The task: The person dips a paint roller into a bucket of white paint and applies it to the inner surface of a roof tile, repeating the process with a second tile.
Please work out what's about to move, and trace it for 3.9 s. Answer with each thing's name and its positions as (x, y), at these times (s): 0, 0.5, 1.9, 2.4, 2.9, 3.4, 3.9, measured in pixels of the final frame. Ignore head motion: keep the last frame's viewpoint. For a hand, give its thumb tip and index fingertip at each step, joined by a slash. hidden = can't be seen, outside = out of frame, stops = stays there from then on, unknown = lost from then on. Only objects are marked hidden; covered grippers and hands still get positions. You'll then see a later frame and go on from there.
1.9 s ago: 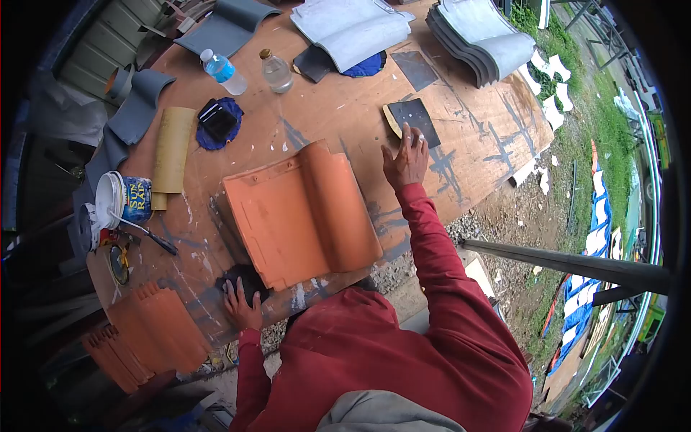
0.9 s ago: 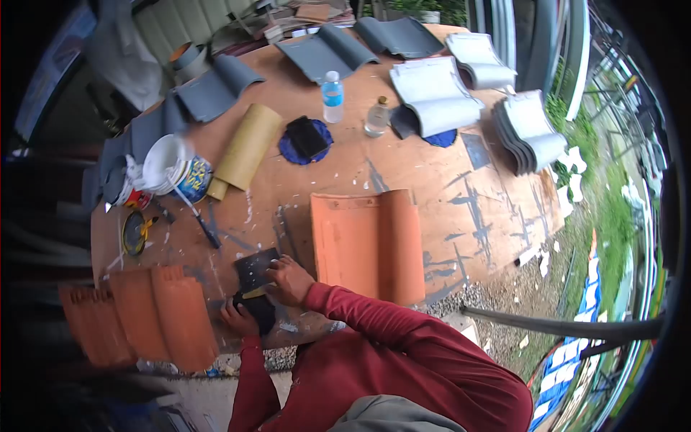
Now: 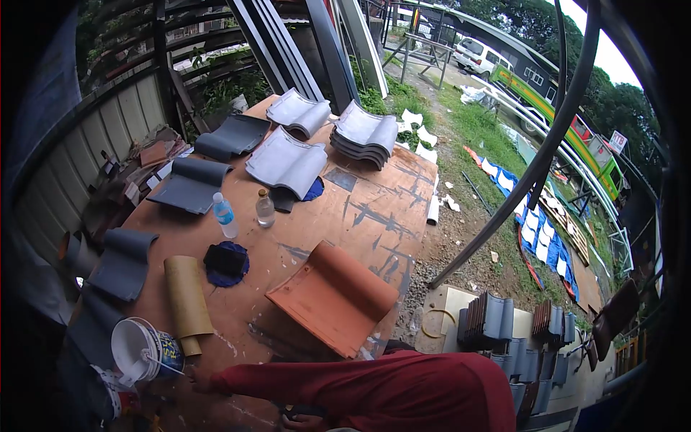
small paint roller with black handle: (171, 368) (171, 354) (121, 369) (121, 362) (111, 324) (119, 367) (121, 350)
left hand: (287, 398)/(277, 397) (291, 409)/(284, 408) (291, 415)/(282, 413) stops
right hand: (188, 383)/(180, 365) (212, 351)/(201, 344) (104, 350)/(107, 347) (113, 342)/(118, 339) (122, 346)/(124, 340) (122, 346)/(127, 344) (147, 337)/(144, 334)

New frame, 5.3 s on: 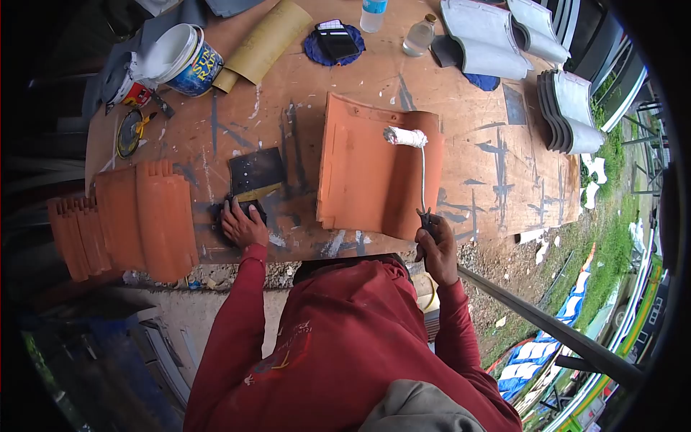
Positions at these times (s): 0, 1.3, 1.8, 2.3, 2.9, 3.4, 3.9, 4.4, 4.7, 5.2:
small paint roller with black handle: (423, 178) (428, 169) (421, 169) (377, 148) (417, 126) (384, 151) (402, 161) (397, 173) (395, 184) (427, 210)
right hand: (422, 227)/(422, 212) (472, 161)/(462, 160) (467, 160)/(459, 155) (423, 143)/(417, 138) (443, 159)/(435, 161) (428, 168)/(424, 160) (446, 148)/(442, 141) (445, 180)/(441, 175) (443, 186)/(436, 180) (473, 215)/(470, 210)

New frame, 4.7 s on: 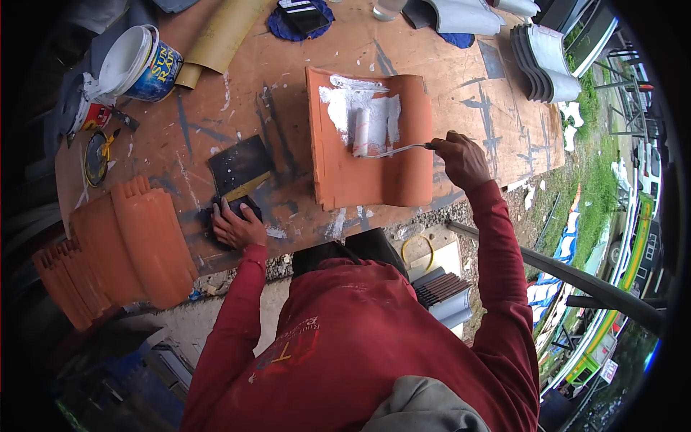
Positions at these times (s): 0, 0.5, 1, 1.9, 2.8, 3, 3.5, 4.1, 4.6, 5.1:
small paint roller with black handle: (393, 152) (429, 173) (357, 194) (402, 212) (393, 202) (397, 205) (416, 201) (422, 185) (420, 147) (393, 105)
right hand: (443, 147)/(434, 143) (476, 172)/(472, 168) (414, 186)/(406, 184) (454, 213)/(446, 207) (416, 245)/(416, 237) (419, 252)/(423, 243) (404, 250)/(399, 251) (413, 238)/(411, 245) (408, 188)/(405, 198) (395, 145)/(399, 143)

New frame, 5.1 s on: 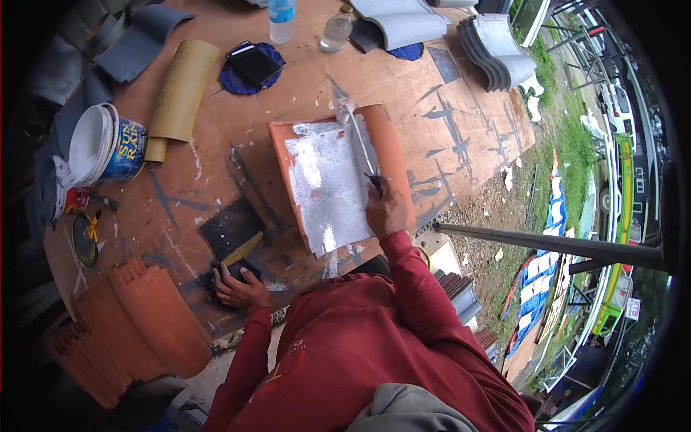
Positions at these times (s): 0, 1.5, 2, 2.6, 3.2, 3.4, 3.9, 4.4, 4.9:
small paint roller with black handle: (360, 143) (309, 159) (347, 145) (343, 161) (331, 197) (331, 198) (315, 168) (364, 122) (416, 149)
left hand: (241, 266)/(221, 262) (243, 266)/(224, 262) (241, 267)/(223, 261) (287, 218)/(302, 211) (286, 226)/(289, 217) (288, 231)/(290, 223) (288, 238)/(293, 228) (300, 258)/(300, 248) (240, 273)/(228, 267)
right hand: (370, 182)/(372, 178) (324, 200)/(327, 195) (357, 191)/(362, 184) (354, 215)/(354, 199) (361, 214)/(335, 183) (331, 196)/(339, 192) (309, 173)/(317, 168) (361, 137)/(365, 129) (438, 136)/(433, 137)

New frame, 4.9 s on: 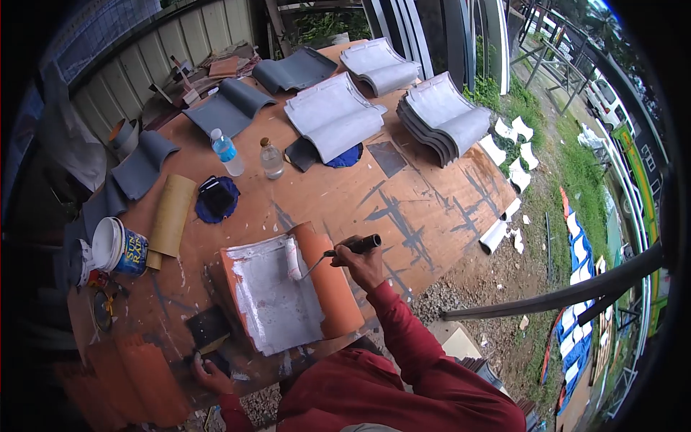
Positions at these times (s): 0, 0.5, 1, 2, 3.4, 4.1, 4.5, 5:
small paint roller with black handle: (320, 261) (313, 260) (290, 284) (288, 263) (257, 275) (256, 267) (261, 271) (282, 267)
left hand: (205, 358)/(198, 352) (202, 365)/(194, 365) stops
right hand: (340, 244)/(339, 246) (339, 244)/(338, 245) (315, 299)/(296, 296) (326, 298)/(316, 306) (285, 252)/(282, 250) (280, 243)/(277, 241) (285, 246)/(282, 245) (301, 243)/(301, 244)

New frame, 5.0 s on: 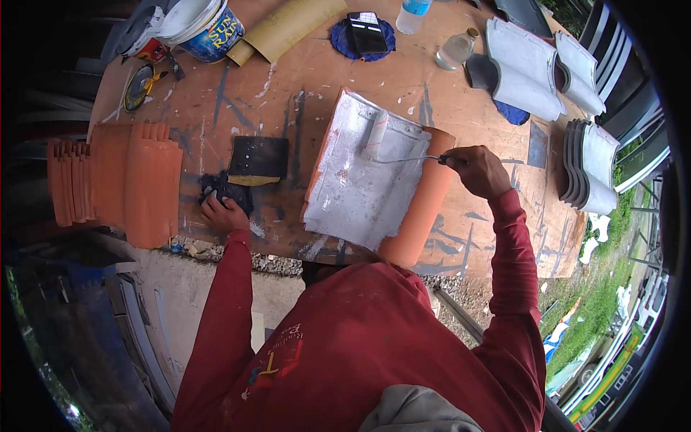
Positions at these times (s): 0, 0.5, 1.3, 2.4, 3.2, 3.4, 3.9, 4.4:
small paint roller with black handle: (404, 160) (384, 140) (419, 213) (351, 218) (420, 196) (434, 200) (440, 194) (436, 177)
right hand: (446, 156)/(442, 156) (429, 133)/(425, 130) (462, 208)/(460, 208) (397, 227)/(395, 219) (466, 197)/(462, 195) (475, 202)/(475, 203) (483, 197)/(480, 197) (476, 183)/(473, 182)

